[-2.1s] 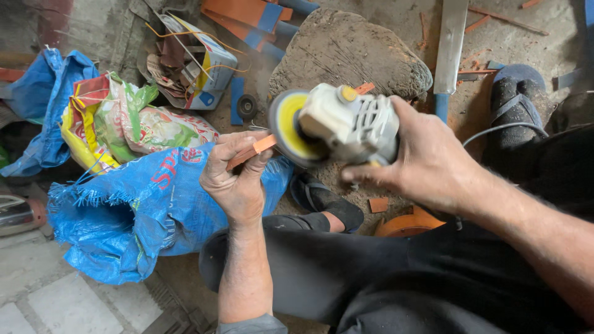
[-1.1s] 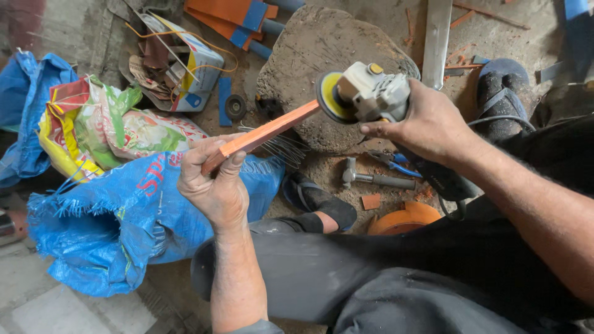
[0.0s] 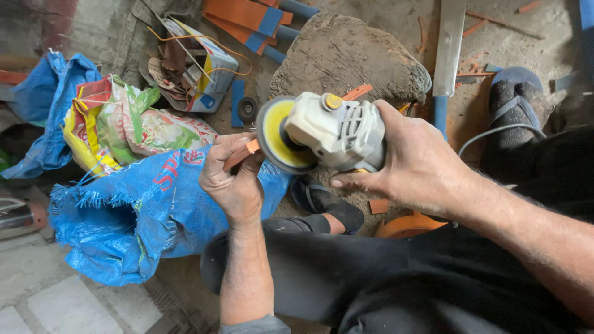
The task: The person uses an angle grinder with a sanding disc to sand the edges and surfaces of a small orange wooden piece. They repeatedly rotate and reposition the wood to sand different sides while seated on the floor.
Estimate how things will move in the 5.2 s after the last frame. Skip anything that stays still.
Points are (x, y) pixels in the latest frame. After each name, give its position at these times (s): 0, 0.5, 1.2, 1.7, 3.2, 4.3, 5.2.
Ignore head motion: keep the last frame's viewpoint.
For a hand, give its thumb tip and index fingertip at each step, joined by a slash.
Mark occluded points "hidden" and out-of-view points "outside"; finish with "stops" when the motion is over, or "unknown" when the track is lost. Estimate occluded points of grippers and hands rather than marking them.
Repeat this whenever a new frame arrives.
angle grinder with yellow sanding disc: (345, 135) (345, 138) (359, 129) (362, 121) (400, 102) (424, 74) (457, 78)
flat orange riveted sheath: (254, 147) (251, 147) (275, 139) (283, 131) (293, 126) (272, 113) (273, 108)
left hand: (265, 151)/(244, 142) (265, 145)/(251, 144) (271, 149)/(250, 144) (266, 151)/(242, 143) (254, 152)/(230, 146) (216, 135)/(192, 128) (285, 113)/(280, 97)
right hand: (348, 187)/(374, 132) (338, 190)/(363, 129) (344, 175)/(371, 116) (356, 168)/(381, 114) (374, 140)/(409, 100) (394, 111)/(410, 82) (414, 119)/(445, 69)

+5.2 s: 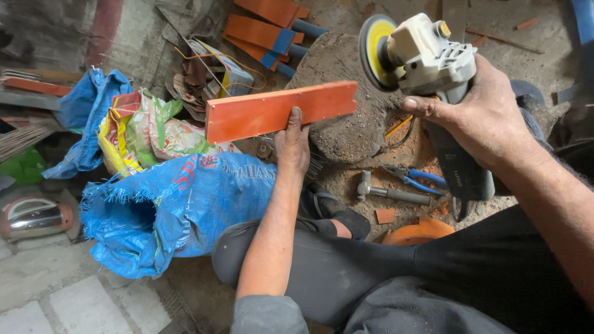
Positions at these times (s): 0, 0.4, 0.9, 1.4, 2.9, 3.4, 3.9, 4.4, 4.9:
angle grinder with yellow sanding disc: (444, 71) (448, 63) (443, 68) (436, 62) (445, 76) (428, 79) (433, 79) (391, 91) (381, 92)
flat orange riveted sheath: (282, 109) (271, 124) (293, 131) (314, 130) (310, 89) (311, 89) (310, 90) (304, 97) (291, 100)
left hand: (293, 113)/(289, 100) (265, 115)/(288, 93) (284, 116)/(315, 108) (281, 125)/(325, 119) (228, 93)/(232, 93) (234, 88)/(236, 93) (235, 91)/(237, 97) (240, 98)/(242, 106) (244, 99)/(245, 110)
right hand: (405, 108)/(435, 65) (414, 102)/(437, 67) (405, 105)/(429, 67) (401, 99)/(429, 63) (419, 103)/(439, 88) (404, 109)/(435, 81) (405, 107)/(439, 82) (366, 124)/(399, 86) (360, 127)/(387, 85)

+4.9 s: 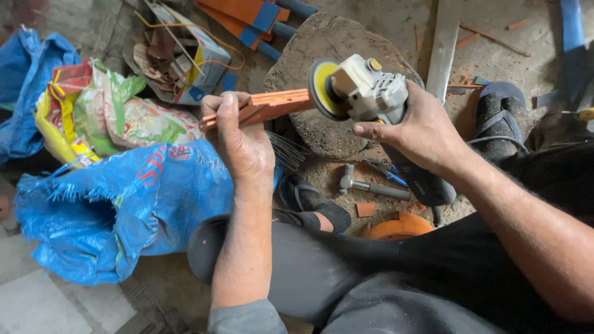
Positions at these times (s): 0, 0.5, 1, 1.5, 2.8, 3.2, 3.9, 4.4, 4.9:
angle grinder with yellow sanding disc: (379, 96) (362, 105) (369, 101) (371, 105) (371, 103) (370, 106) (368, 107) (362, 105) (375, 99)
flat orange riveted sheath: (282, 102) (268, 109) (276, 113) (280, 115) (285, 107) (287, 110) (284, 112) (279, 114) (287, 115)
left hand: (227, 101)/(228, 112) (239, 103)/(238, 112) (244, 107)/(242, 119) (241, 107)/(239, 119) (225, 112)/(225, 123) (228, 111)/(229, 122) (233, 113)/(232, 122) (230, 115)/(231, 123) (235, 116)/(235, 125)
right hand: (356, 135)/(384, 88) (343, 156)/(370, 90) (348, 156)/(375, 93) (348, 153)/(376, 89) (360, 146)/(390, 102) (357, 147)/(388, 96) (352, 151)/(382, 94) (348, 151)/(378, 92) (349, 146)/(381, 91)

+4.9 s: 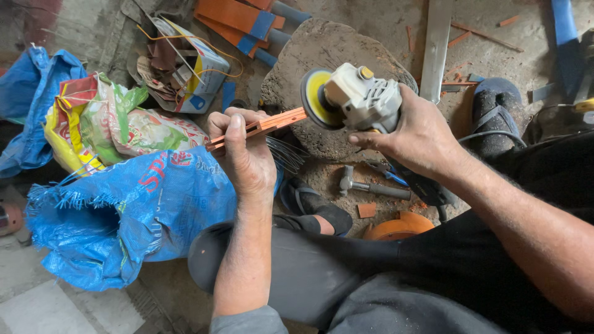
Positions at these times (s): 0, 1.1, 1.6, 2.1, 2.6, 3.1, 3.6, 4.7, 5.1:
angle grinder with yellow sanding disc: (373, 101) (365, 108) (354, 122) (352, 115) (366, 106) (381, 102) (402, 103) (392, 97) (370, 104)
flat orange riveted sheath: (286, 118) (281, 120) (266, 127) (262, 129) (281, 120) (279, 115) (281, 102) (292, 104) (290, 106)
left hand: (236, 119)/(236, 129) (238, 121)/(239, 131) (239, 121)/(240, 131) (242, 123)/(242, 131) (237, 122)/(237, 132) (225, 121)/(231, 124) (193, 114)/(211, 98) (216, 110)/(218, 113) (221, 113)/(227, 115)
right hand: (347, 147)/(379, 93) (345, 157)/(371, 102) (341, 170)/(361, 108) (341, 166)/(363, 103) (344, 154)/(370, 97) (362, 136)/(383, 96) (379, 137)/(405, 104) (371, 133)/(400, 97) (358, 147)/(386, 97)

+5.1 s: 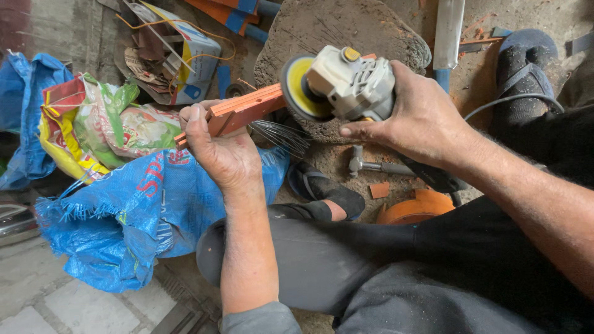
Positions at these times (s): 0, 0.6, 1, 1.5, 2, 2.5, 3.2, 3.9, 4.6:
angle grinder with yellow sanding disc: (358, 87) (358, 89) (353, 94) (359, 89) (378, 79) (353, 100) (351, 104) (345, 105) (344, 108)
flat orange riveted sheath: (269, 99) (269, 104) (264, 108) (273, 103) (276, 103) (267, 113) (263, 114) (256, 121) (254, 124)
left hand: (194, 117)/(203, 118) (195, 119)/(202, 122) (199, 120)/(208, 125) (201, 122)/(209, 127) (200, 122)/(208, 126) (201, 117)/(209, 126) (206, 124)/(213, 132) (208, 128)/(218, 134) (216, 129)/(227, 134)
right hand: (347, 136)/(377, 76) (344, 139)/(377, 80) (344, 146)/(373, 81) (350, 137)/(382, 84) (356, 126)/(392, 78) (342, 151)/(372, 88) (339, 154)/(368, 91) (333, 162)/(358, 96) (331, 167)/(352, 96)

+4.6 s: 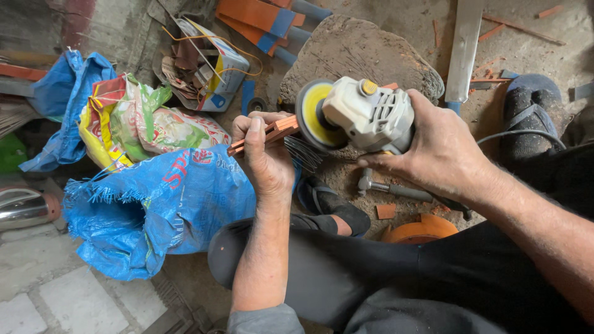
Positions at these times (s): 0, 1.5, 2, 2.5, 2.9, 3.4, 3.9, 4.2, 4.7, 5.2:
angle grinder with yellow sanding disc: (377, 118) (375, 117) (399, 107) (446, 86) (463, 83) (458, 84) (453, 88) (450, 92) (441, 91) (417, 103)
flat orange riveted sheath: (290, 124) (289, 126) (307, 117) (303, 94) (292, 102) (302, 118) (315, 118) (313, 111) (296, 92) (305, 111)
left hand: (256, 125)/(262, 132) (255, 125)/(259, 133) (257, 125)/(262, 133) (295, 94)/(281, 80) (291, 99)/(289, 88) (312, 111)/(312, 97) (321, 109)/(323, 96) (313, 101)/(317, 89) (291, 98)/(284, 80) (235, 109)/(251, 106)
right hand: (359, 171)/(384, 108) (369, 163)/(395, 109) (386, 147)/(414, 103) (413, 119)/(431, 92) (429, 121)/(448, 88) (434, 120)/(445, 101) (435, 117)/(441, 109) (432, 123)/(438, 111) (420, 131)/(431, 99) (399, 139)/(410, 105)

